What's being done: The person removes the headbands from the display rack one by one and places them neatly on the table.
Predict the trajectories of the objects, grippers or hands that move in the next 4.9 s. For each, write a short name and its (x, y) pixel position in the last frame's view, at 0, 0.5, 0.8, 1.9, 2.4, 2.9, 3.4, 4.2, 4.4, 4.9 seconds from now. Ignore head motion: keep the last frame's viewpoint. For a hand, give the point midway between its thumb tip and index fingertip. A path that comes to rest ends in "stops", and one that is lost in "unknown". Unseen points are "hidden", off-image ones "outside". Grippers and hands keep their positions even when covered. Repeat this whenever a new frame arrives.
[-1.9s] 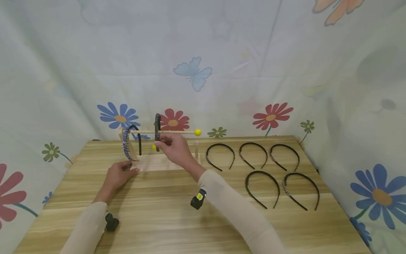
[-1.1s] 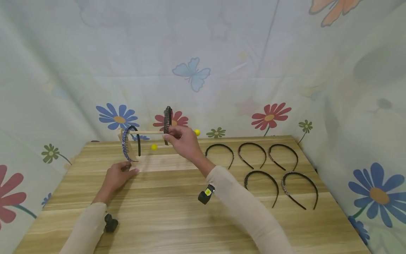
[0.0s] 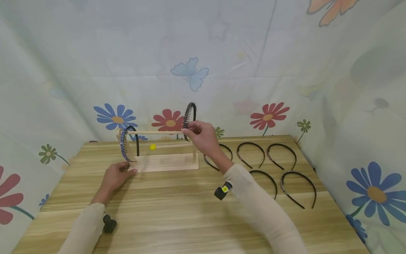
black toothed headband: (190, 120) (199, 123) (204, 126) (217, 142) (221, 154) (225, 166) (228, 175) (227, 184) stops
right hand: (180, 129) (187, 129) (190, 131) (202, 145) (206, 157) (211, 166) (214, 175) (211, 180) (209, 181) (207, 183)

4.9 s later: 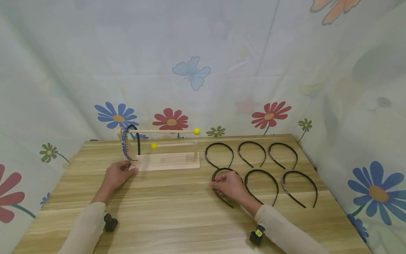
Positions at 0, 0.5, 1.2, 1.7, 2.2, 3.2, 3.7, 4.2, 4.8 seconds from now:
right hand: (208, 182) (207, 184) (208, 180) (198, 160) (172, 147) (129, 148) (123, 150) (123, 149) (126, 148)

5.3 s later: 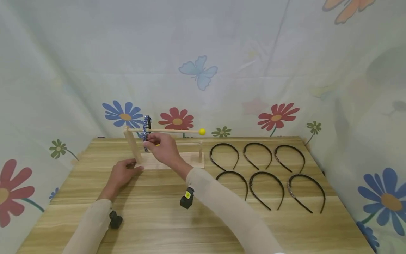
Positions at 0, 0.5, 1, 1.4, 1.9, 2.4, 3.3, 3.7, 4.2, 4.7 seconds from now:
blue beaded toothed headband: (147, 133) (155, 131) (163, 130) (169, 125) (179, 122) (192, 119) (207, 122) (210, 127) (213, 140) (213, 156)
right hand: (142, 141) (151, 141) (159, 139) (164, 136) (173, 131) (187, 128) (200, 130) (202, 133) (203, 142) (200, 157)

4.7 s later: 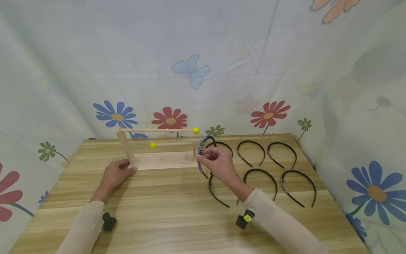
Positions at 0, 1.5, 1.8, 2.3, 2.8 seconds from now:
blue beaded toothed headband: (207, 155) (192, 180) (189, 183) (189, 186) hidden
right hand: (195, 156) (177, 178) (174, 180) (170, 181) unknown

